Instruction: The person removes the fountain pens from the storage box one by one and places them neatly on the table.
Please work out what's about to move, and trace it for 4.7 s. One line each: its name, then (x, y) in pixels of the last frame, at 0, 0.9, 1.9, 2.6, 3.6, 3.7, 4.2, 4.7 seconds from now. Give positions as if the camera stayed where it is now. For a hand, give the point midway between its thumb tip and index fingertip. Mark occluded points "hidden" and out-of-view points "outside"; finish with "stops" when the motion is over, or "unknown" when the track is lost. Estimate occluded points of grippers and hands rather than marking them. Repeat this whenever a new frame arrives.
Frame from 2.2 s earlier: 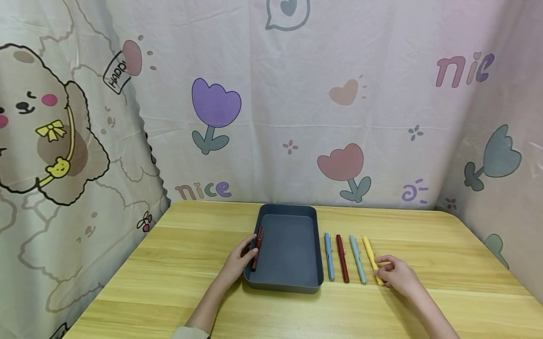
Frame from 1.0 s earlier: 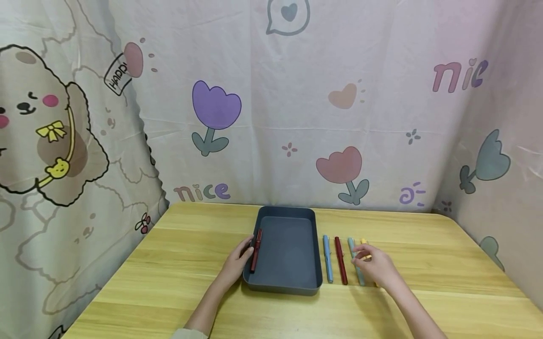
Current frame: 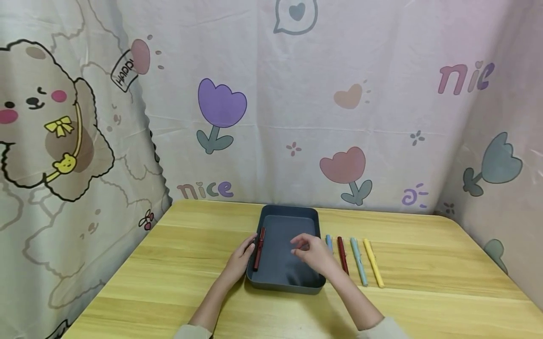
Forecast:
dark red fountain pen: (260, 249) (260, 249) (263, 248) (267, 250) (271, 249) (271, 248) (279, 246) (292, 246)
right hand: (286, 250) (251, 255) (253, 262) (259, 260) (264, 259) (264, 258) (272, 256) (286, 256)

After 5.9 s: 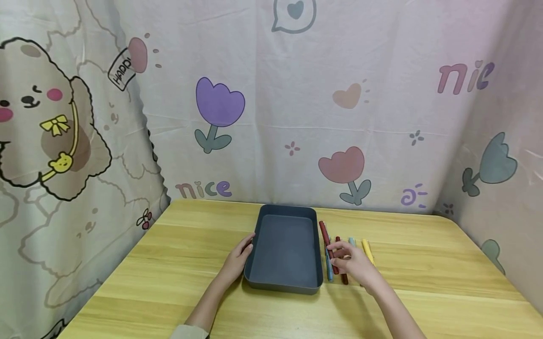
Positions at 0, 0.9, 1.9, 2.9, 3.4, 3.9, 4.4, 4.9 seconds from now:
dark red fountain pen: (329, 248) (356, 251) (380, 253) (386, 260) stops
right hand: (325, 257) (354, 262) (379, 263) (385, 268) (385, 270) stops

